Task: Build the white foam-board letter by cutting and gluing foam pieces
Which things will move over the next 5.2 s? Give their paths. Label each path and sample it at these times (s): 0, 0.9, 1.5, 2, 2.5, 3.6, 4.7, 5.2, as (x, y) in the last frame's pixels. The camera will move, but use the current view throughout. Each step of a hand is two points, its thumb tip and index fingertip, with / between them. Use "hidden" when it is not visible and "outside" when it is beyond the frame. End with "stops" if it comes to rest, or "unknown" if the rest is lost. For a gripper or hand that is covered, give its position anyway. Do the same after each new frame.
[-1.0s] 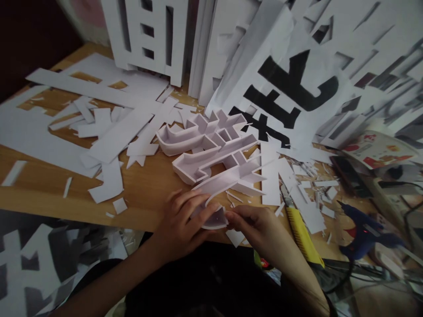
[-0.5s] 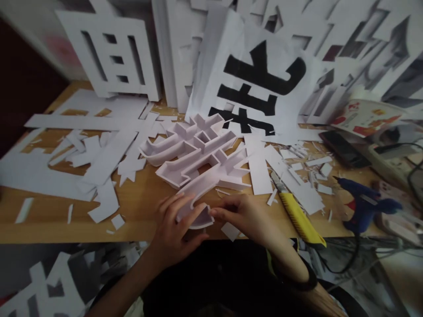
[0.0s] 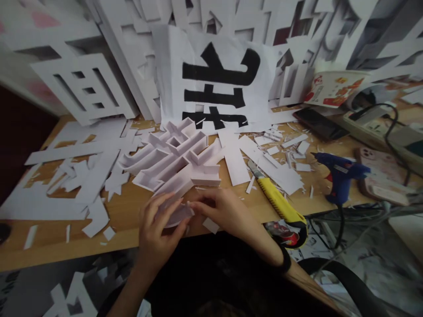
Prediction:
yellow utility knife: (274, 195) (276, 185) (316, 198) (253, 220) (248, 226) (246, 229) (243, 229) (242, 229)
tiny white foam strip: (188, 204) (218, 201) (223, 203) (227, 204) (227, 200) (227, 203) stops
small square white foam offcut: (211, 225) (211, 225) (247, 192) stops
left hand: (184, 215)/(182, 200) (207, 207)/(213, 204) (248, 202)/(249, 209) (219, 213)/(225, 208) (219, 209)/(227, 204) (218, 208)/(227, 209) stops
right hand: (192, 205)/(193, 210) (277, 191)/(280, 186) (319, 206)/(304, 195) (249, 228)/(244, 207) (247, 231)/(239, 213) (253, 238)/(248, 238) (245, 236)/(245, 237) (248, 237)/(247, 237)

